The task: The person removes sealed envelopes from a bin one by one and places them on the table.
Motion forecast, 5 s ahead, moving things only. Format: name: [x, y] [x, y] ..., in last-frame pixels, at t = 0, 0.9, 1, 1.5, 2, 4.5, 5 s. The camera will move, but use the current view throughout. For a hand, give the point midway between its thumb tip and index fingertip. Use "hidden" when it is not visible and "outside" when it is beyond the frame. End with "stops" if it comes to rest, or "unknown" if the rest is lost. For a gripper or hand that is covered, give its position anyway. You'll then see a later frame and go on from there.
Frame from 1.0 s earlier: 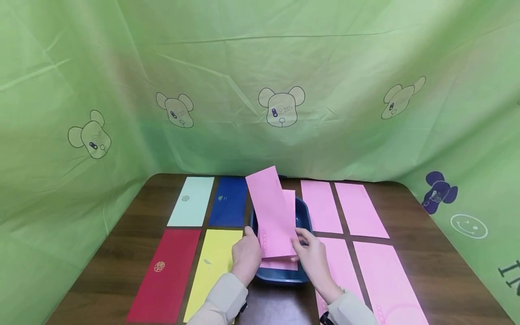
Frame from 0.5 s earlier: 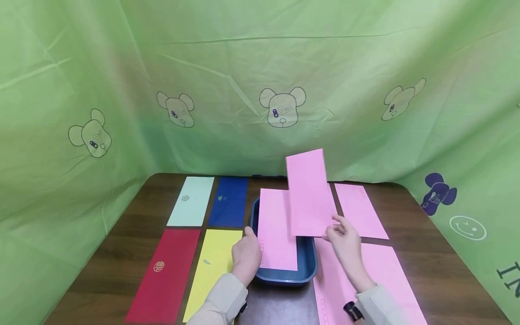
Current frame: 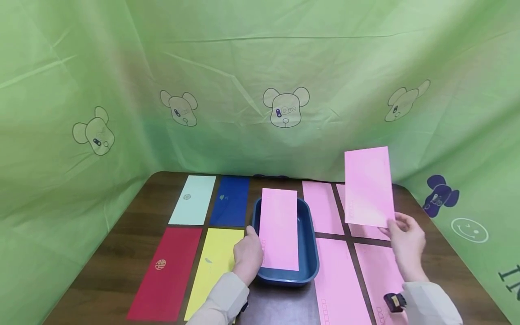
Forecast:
pink envelope: [368, 187] [402, 217] [404, 217] [409, 219] [409, 218] hidden [403, 216]
right hand: [399, 217] [438, 235] [439, 233] [445, 239] [441, 240] unknown

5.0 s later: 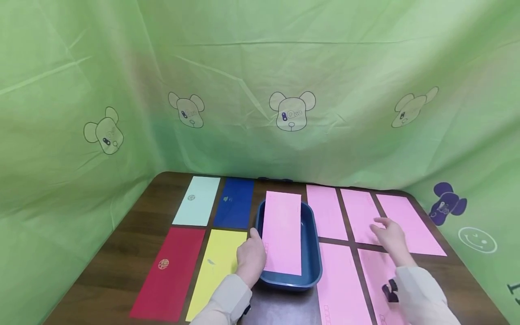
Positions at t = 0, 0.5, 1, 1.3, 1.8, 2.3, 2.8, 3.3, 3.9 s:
right hand: [381, 224] [322, 220] [301, 232] [298, 238] [298, 244] [298, 243] [299, 242] [303, 232] [307, 231]

